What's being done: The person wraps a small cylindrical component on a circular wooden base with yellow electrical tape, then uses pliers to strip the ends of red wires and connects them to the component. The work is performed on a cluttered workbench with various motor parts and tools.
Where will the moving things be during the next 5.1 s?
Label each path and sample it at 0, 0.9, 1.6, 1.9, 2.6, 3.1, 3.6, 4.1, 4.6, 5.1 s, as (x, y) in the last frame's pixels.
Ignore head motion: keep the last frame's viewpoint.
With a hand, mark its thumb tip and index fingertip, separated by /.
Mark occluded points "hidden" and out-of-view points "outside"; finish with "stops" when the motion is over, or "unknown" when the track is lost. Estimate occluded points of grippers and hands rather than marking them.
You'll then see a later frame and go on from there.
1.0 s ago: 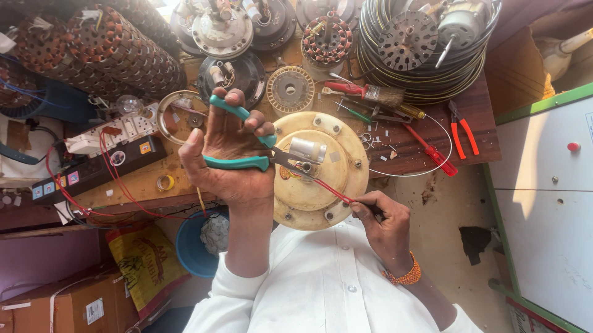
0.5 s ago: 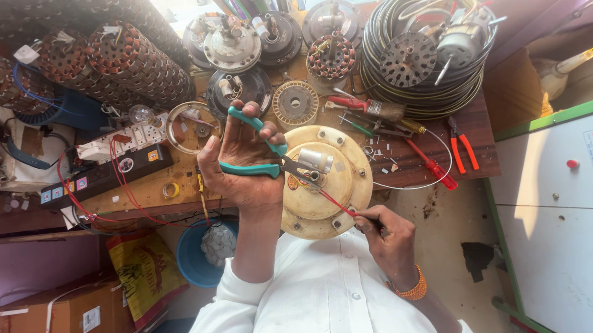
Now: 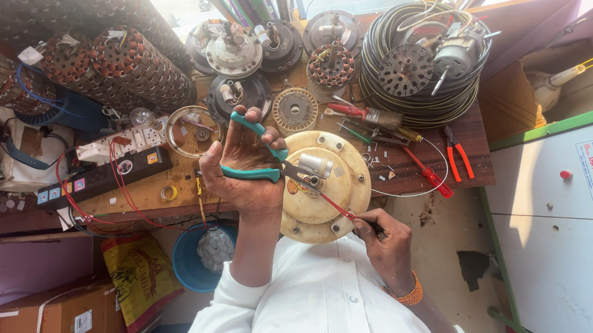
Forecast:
teal-handled pliers: (273, 164) (261, 164) (263, 163) (264, 162) stops
cream round fan motor with capacitor: (315, 186) (303, 184) stops
red wire test lead: (338, 207) (334, 197) (333, 193) stops
left hand: (211, 149)/(240, 111) (202, 156)/(220, 115) (208, 157)/(222, 115) (208, 155)/(221, 112) (212, 150)/(223, 108) (214, 152)/(222, 109) (216, 153)/(222, 110) stops
right hand: (354, 220)/(357, 219) (351, 205)/(351, 194) (347, 198)/(346, 190) stops

